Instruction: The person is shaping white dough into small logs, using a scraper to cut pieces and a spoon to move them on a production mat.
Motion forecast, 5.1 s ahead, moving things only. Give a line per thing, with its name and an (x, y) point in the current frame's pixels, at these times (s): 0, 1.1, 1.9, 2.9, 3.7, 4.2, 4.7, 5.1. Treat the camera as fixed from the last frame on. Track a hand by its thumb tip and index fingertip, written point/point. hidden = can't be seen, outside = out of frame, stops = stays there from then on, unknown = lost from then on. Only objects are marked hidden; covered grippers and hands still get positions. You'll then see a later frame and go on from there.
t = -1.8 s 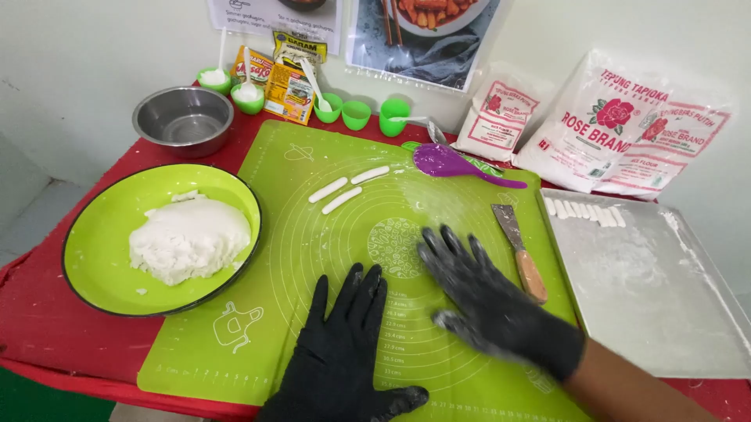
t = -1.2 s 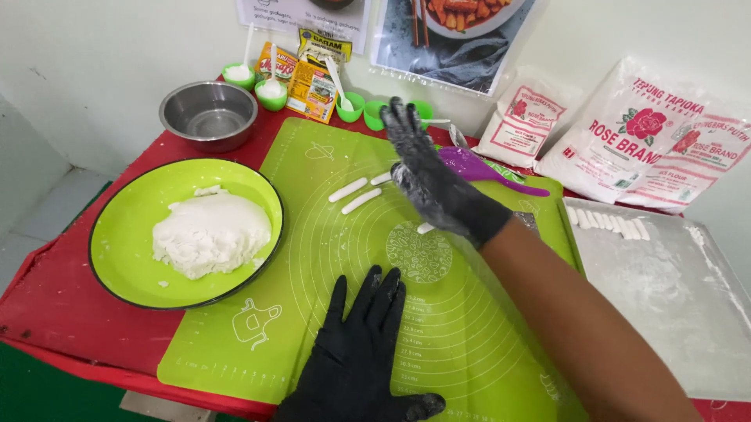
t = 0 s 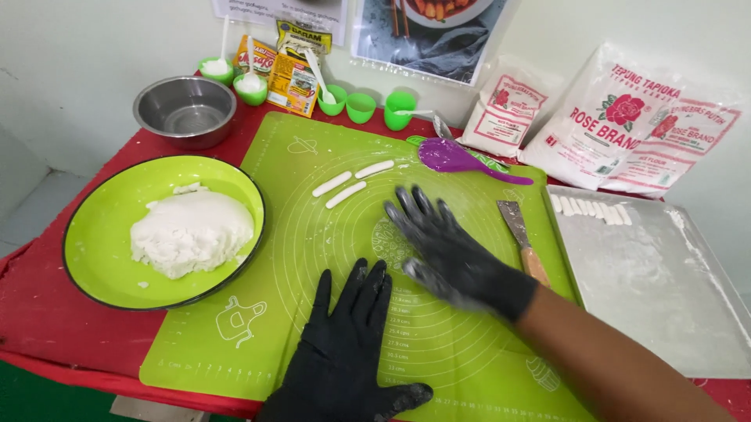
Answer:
small white dough log: (413, 220) (413, 220) (454, 283) (438, 248) hidden hidden (461, 307) (433, 276)
right hand: (402, 265)/(388, 203) (501, 376)/(487, 319) (359, 191)/(348, 135) (494, 349)/(485, 302) (368, 155)/(351, 96) (415, 295)/(402, 234) (457, 356)/(451, 285) (382, 266)/(371, 197)

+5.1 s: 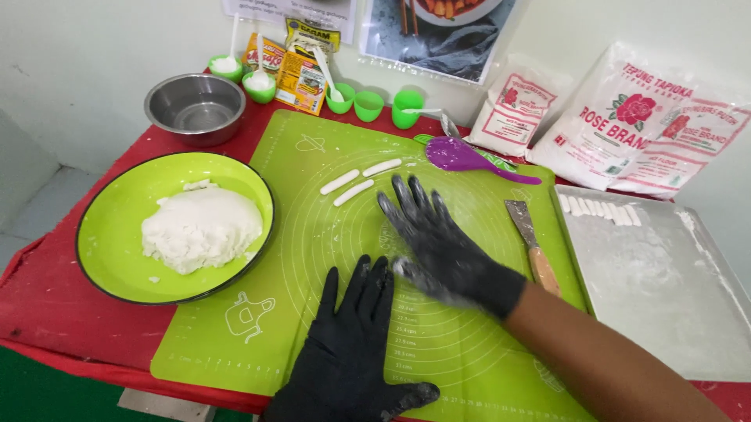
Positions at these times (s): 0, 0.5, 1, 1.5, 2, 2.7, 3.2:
small white dough log: (441, 275) (408, 237) (408, 237) (408, 237) (381, 218) (379, 195) (366, 195)
right hand: (391, 264)/(379, 195) (371, 183)/(367, 109) (420, 308)/(406, 243) (409, 205)/(392, 149) (397, 279)/(384, 220) (397, 242)/(392, 180) (378, 244)/(367, 191)

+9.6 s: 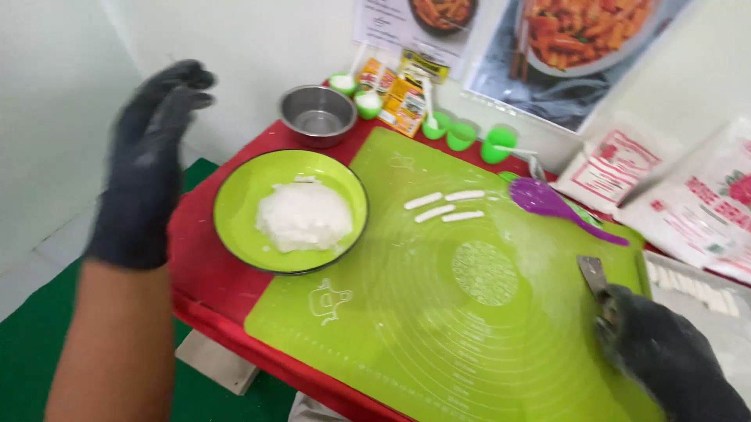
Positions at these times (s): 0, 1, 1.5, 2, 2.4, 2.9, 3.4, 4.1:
metal scraper with wooden handle: (606, 305) (295, 176) (277, 197) (261, 209) (267, 197) (283, 198) (288, 204) (297, 196)
left hand: (195, 104)/(202, 74) (243, 162)/(259, 151) (243, 163)/(259, 151) (245, 164)/(261, 152) (244, 164)/(261, 150) (243, 164)/(260, 152) (244, 165)/(260, 152) (248, 156)/(260, 150)
right hand: (605, 328)/(611, 296) (326, 172)/(331, 168) (314, 193)/(294, 166) (292, 210)/(285, 211) (302, 192)/(301, 190) (307, 182)/(321, 182) (312, 199)/(320, 196) (315, 175)/(317, 183)

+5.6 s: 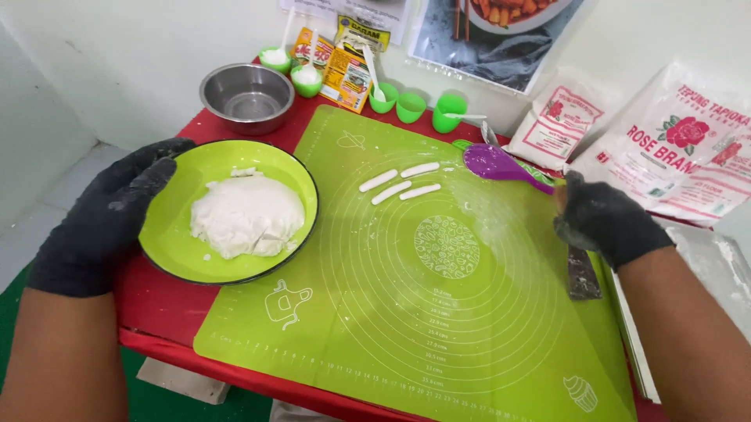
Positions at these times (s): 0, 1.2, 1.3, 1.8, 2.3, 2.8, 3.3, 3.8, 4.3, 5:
green plate with black rim: (228, 212) (235, 213) (228, 214) (212, 234) stops
large white dough mound: (246, 217) (246, 217) (246, 217) (227, 230) (237, 228) (237, 229) (235, 227) (235, 229) (236, 230) (228, 233)
small white dough lump: (269, 246) (269, 246) (264, 245) (273, 237) (279, 238) (278, 241) (273, 239) (279, 244) (289, 195) (261, 223)
left hand: (171, 168)/(189, 150) (151, 168)/(160, 147) (140, 173)/(150, 145) (119, 178)/(114, 148) (156, 174)/(173, 159) (154, 172)/(165, 159) stops
right hand: (558, 212)/(564, 190) (242, 293)/(238, 266) (267, 277)/(259, 269) (260, 243)/(263, 226) (266, 242)/(273, 240) (255, 239)/(266, 240) (269, 237)/(274, 240) (252, 242)/(263, 241) (247, 206)/(240, 195) (226, 244)/(222, 218)

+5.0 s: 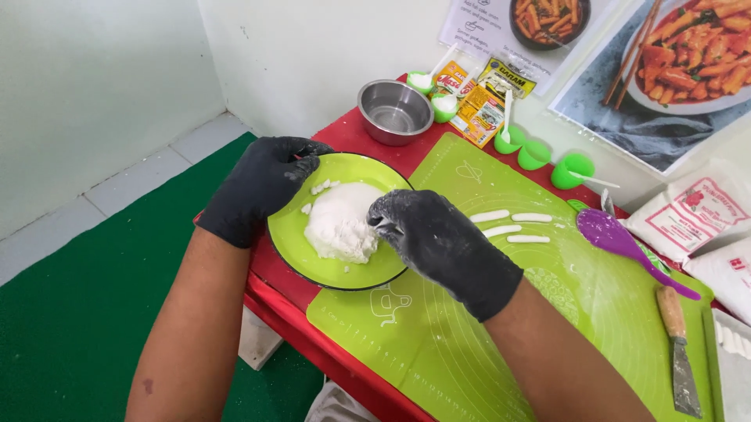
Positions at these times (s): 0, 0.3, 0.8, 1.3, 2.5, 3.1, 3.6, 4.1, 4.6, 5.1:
large white dough mound: (345, 222) (348, 222) (347, 221) (345, 223) (364, 225) stops
small white dough lump: (381, 223) (384, 222) (390, 222) (395, 221) (672, 346) (687, 357) (703, 368) (686, 343) (678, 352) hidden
left hand: (319, 155)/(327, 147) (322, 154)/(325, 148) (317, 155)/(327, 148) (320, 153)/(326, 146) (680, 321)/(680, 297) (699, 358)/(702, 342) (691, 369)/(699, 355) (685, 363)/(700, 344) (685, 375)/(696, 365) (673, 354)/(671, 335)
right hand: (374, 234)/(380, 211) (349, 245)/(357, 227) (341, 230)/(348, 231) (391, 227)/(383, 212) (671, 338)/(674, 313) (684, 353)/(703, 326) (683, 365)/(711, 337) (695, 357)/(714, 339) (664, 353)/(694, 339) (648, 356)/(674, 336)

